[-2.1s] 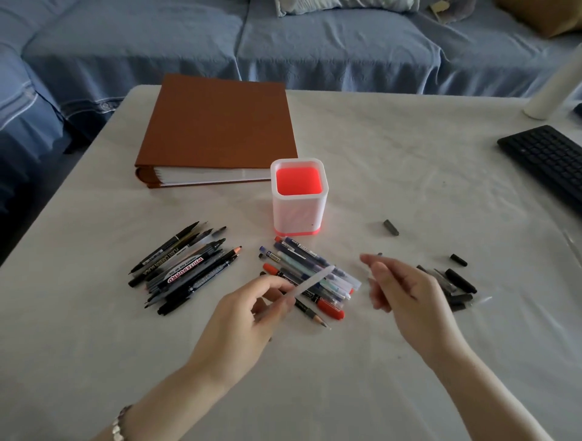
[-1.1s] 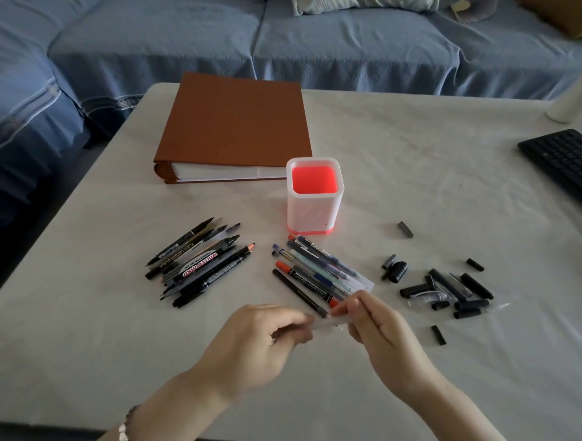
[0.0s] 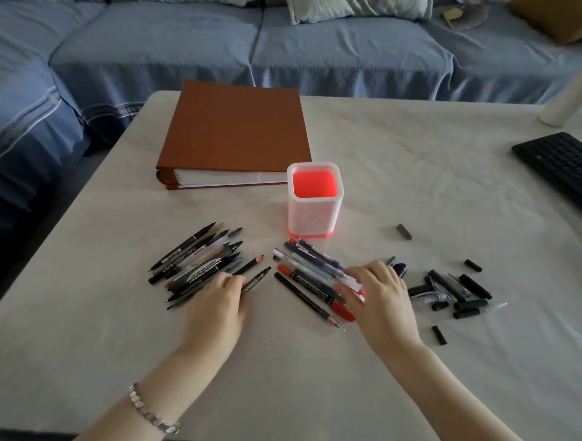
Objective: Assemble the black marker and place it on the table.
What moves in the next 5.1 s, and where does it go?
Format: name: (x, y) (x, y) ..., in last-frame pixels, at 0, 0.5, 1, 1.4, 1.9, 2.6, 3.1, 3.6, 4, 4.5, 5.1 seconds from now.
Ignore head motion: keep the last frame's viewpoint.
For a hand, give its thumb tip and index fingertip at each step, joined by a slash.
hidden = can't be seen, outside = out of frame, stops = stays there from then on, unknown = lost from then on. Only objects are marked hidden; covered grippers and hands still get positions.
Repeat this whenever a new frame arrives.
black twin-tip marker: (249, 285) (290, 288) (297, 288) (315, 300) (320, 314) (330, 312) (329, 310) (327, 314) (326, 320) (333, 326) (338, 260)
small black cap: (428, 283) (437, 274) (391, 268) (366, 280) (359, 304) (427, 283) stops
small black cap: (439, 335) (439, 335) hidden hidden hidden (438, 329) (397, 275) (367, 295) (364, 309) (365, 317) (373, 279)
left hand: (238, 319)/(241, 300) (286, 292)/(288, 279) (295, 294)/(303, 282) (315, 311)/(328, 294) (326, 322)/(334, 306) (326, 316)/(337, 310) (330, 318)/(342, 310) (333, 321)/(350, 318) (334, 326)/(343, 303) (325, 327)/(343, 326) (245, 299)/(243, 284)
right hand: (339, 287)/(344, 278) (433, 274)/(438, 287) (388, 272)/(387, 271) (355, 284)/(356, 279) (348, 308)/(343, 302) (429, 325)/(438, 320) (396, 282)/(389, 270) (366, 294)/(363, 283) (362, 310)/(352, 304) (363, 315)/(353, 309) (381, 283)/(375, 280)

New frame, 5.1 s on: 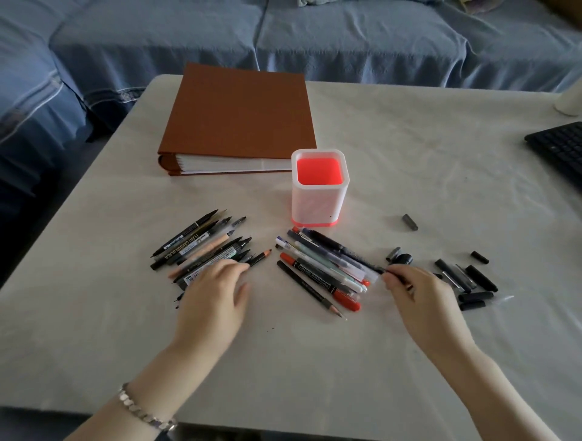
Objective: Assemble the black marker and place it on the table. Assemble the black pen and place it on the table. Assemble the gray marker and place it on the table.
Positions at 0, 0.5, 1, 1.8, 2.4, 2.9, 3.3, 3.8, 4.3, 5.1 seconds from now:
small black cap: (377, 269) (369, 271) (379, 257) stops
black pencil with orange tip: (247, 264) (253, 267) (316, 275) (345, 280) (340, 284) (322, 296) (324, 315) (328, 250) stops
clear pencil cap: (506, 298) (506, 298) (510, 297) (515, 294) (440, 250) (362, 281) (365, 312) (368, 289) (371, 273) (371, 273)
gray marker: (215, 281) (215, 281) (215, 281) (215, 281) (215, 281) (215, 281) (215, 281) (226, 273) (275, 269) (291, 278)
long gray cap: (393, 254) (393, 254) (393, 254) (393, 254) (393, 254) (393, 254) (393, 254) (393, 254) (393, 254) (406, 243)
left hand: (247, 286)/(245, 272) (233, 294)/(230, 288) (299, 278)/(292, 280) (321, 288)/(317, 292) (327, 292)/(328, 292) (316, 303)/(316, 306) (331, 322)/(328, 297) (216, 310)/(217, 289) (266, 283)/(273, 273) (289, 276)/(295, 269)
right hand: (385, 273)/(379, 270) (363, 277)/(364, 263) (458, 284)/(453, 282) (504, 305)/(495, 291) (428, 262)/(430, 245) (364, 278)/(352, 274) (337, 315)/(323, 309) (349, 265)/(348, 256) (423, 287)/(415, 279) (390, 244)/(392, 232)

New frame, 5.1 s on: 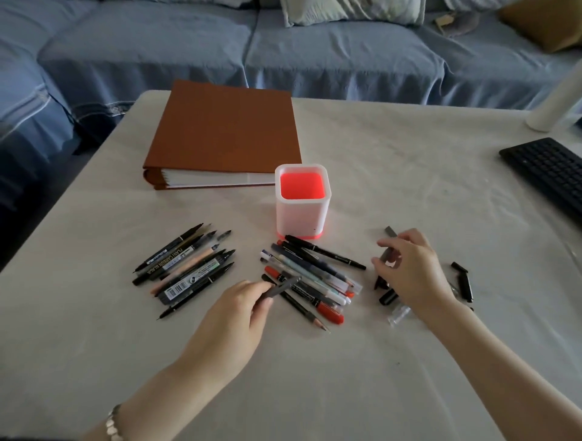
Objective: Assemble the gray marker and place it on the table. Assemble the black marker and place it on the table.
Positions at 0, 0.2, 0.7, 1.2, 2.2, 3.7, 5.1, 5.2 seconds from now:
gray marker: (273, 292) (277, 294) (301, 297) (304, 306) (260, 276) (264, 278) (316, 263) (316, 263)
long gray cap: (387, 255) (390, 274) (351, 279) (331, 301) (225, 247) (210, 269) (286, 250) (286, 250)
short gray cap: (391, 232) (391, 232) (391, 232) (391, 232) (381, 240) (328, 286) (352, 278) (352, 278)
black twin-tip marker: (196, 290) (196, 290) (196, 290) (196, 290) (196, 290) (196, 290) (240, 290) (249, 288)
left hand: (271, 290)/(278, 283) (278, 290)/(284, 278) (299, 300)/(311, 290) (304, 319)/(314, 302) (258, 270)/(254, 256) (261, 274)/(244, 256) (231, 300)/(236, 284) (244, 293)/(247, 277)
right hand: (372, 256)/(374, 244) (367, 277)/(374, 269) (352, 277)/(342, 279) (337, 296)/(328, 295) (377, 244)/(375, 241) (329, 289)/(317, 282) (366, 276)/(364, 270) (408, 277)/(404, 271)

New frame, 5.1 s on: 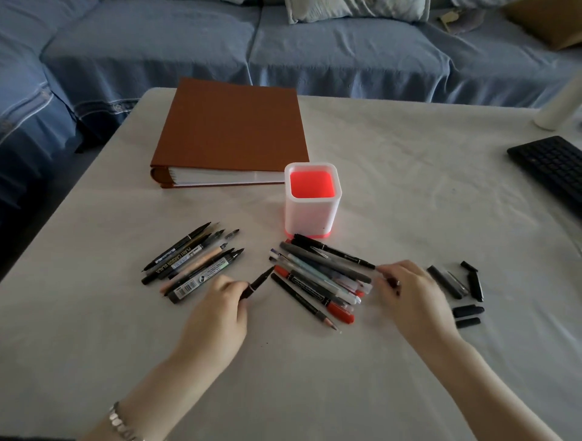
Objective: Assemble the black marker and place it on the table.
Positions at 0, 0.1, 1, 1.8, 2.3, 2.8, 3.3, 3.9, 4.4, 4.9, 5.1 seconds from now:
black twin-tip marker: (250, 289) (260, 288) (306, 293) (330, 293) (337, 297) (347, 309) (323, 283) (300, 274) (307, 273) (320, 274) (327, 272)
long black cap with clip: (476, 286) hidden hidden (437, 272) (382, 293) (368, 309) (332, 269) (256, 261) (258, 260) (270, 261) (281, 260)
small black cap: (441, 312) (441, 312) (441, 312) (441, 312) (441, 312) (441, 312) (429, 306) (413, 298) (370, 290) (365, 296) (387, 298)
left hand: (241, 299)/(246, 283) (254, 292)/(257, 277) (300, 292)/(303, 273) (317, 300)/(329, 283) (326, 305)/(343, 284) (349, 319)/(355, 310) (311, 288)/(322, 286) (287, 262)/(279, 255) (294, 265)/(283, 256) (312, 273)/(299, 264) (318, 269)/(305, 262)
right hand: (377, 275)/(374, 269) (419, 277)/(414, 271) (431, 275)/(425, 269) (426, 276)/(418, 270) (371, 295)/(355, 286) (358, 309)/(340, 299) (396, 312)/(383, 290) (402, 303)/(402, 301) (356, 295)/(356, 290) (358, 301)/(355, 300) (379, 303)/(375, 300)

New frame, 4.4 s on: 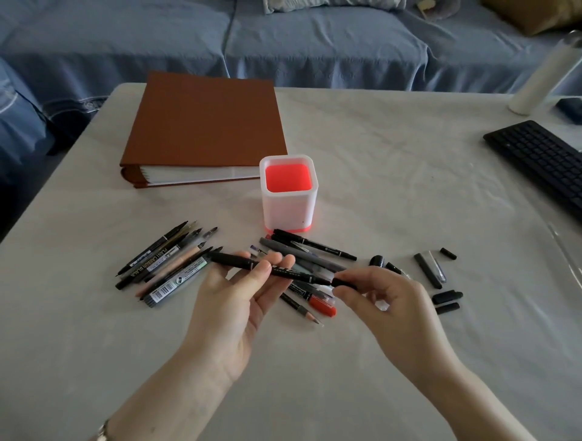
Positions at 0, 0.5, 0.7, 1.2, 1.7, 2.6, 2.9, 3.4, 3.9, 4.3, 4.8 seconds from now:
black twin-tip marker: (272, 270) (282, 272) (290, 269) (289, 281) (292, 278) (299, 289) (282, 277) (286, 284) (289, 293) (300, 294) (310, 256)
long black cap with clip: (227, 259) (240, 259) (252, 257) (257, 270) (256, 272) (263, 284) (238, 276) (242, 281) (249, 288) (273, 283) (283, 242)
small black cap: (342, 284) (338, 289) (363, 290) (416, 300) stops
small black cap: (448, 254) (448, 254) (448, 254) (451, 254) (408, 265) (360, 296) (388, 281) (367, 293) (353, 303) (334, 311) (341, 274)
thick black whiteboard marker: (181, 277) (181, 277) (181, 277) (181, 277) (181, 277) (181, 277) (181, 277) (181, 277) (181, 277) (181, 277) (198, 281)
left hand: (269, 262)/(256, 253) (286, 269)/(271, 260) (293, 265)/(278, 258) (290, 273)/(278, 268) (290, 268)/(285, 269) (306, 281)/(297, 277) (284, 268)/(275, 254) (286, 274)/(274, 270) (301, 293)/(280, 280) (307, 297)/(292, 287) (187, 314)/(190, 292)
right hand: (332, 289)/(330, 283) (335, 294)/(329, 294) (358, 295)/(352, 293) (449, 256)/(441, 249) (400, 270)/(398, 267) (357, 304)/(347, 293) (380, 290)/(378, 284) (363, 301)/(352, 287) (348, 304)/(337, 289) (325, 312)/(318, 313) (326, 271)/(328, 258)

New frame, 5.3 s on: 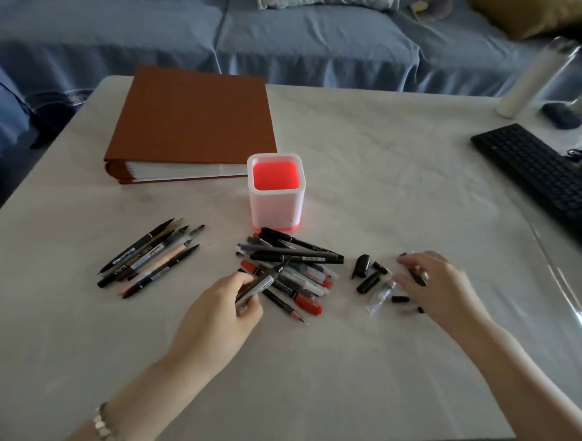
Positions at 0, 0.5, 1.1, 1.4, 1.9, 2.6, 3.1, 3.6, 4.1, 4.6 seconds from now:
small black cap: (400, 299) (400, 299) (400, 299) (400, 299) (400, 299) (399, 299) (397, 299) (314, 292) (303, 296) (306, 294)
thick black whiteboard marker: (256, 287) (253, 294) (262, 314) (257, 314) (265, 308) (294, 243) stops
wide black cap: (362, 266) (382, 259) (325, 286) (309, 296) (319, 303) (330, 257) stops
black twin-tip marker: (161, 271) (161, 271) (161, 271) (161, 271) (161, 271) (186, 277) (238, 271) (238, 268) (248, 278) (257, 277)
left hand: (256, 292)/(260, 280) (257, 299)/(264, 298) (277, 323)/(294, 304) (298, 326)/(300, 316) (261, 276)/(255, 282) (170, 304)/(168, 295) (242, 264)/(249, 259) (237, 257)/(239, 253) (255, 272)/(256, 270) (265, 267)/(271, 269)
right hand: (395, 272)/(394, 259) (356, 253)/(358, 247) (322, 266)/(309, 284) (313, 275)/(302, 293) (303, 305)/(298, 304) (330, 260)/(326, 244) (400, 300)/(399, 298) (313, 299)/(305, 294) (301, 300)/(292, 295) (307, 297)/(296, 292)

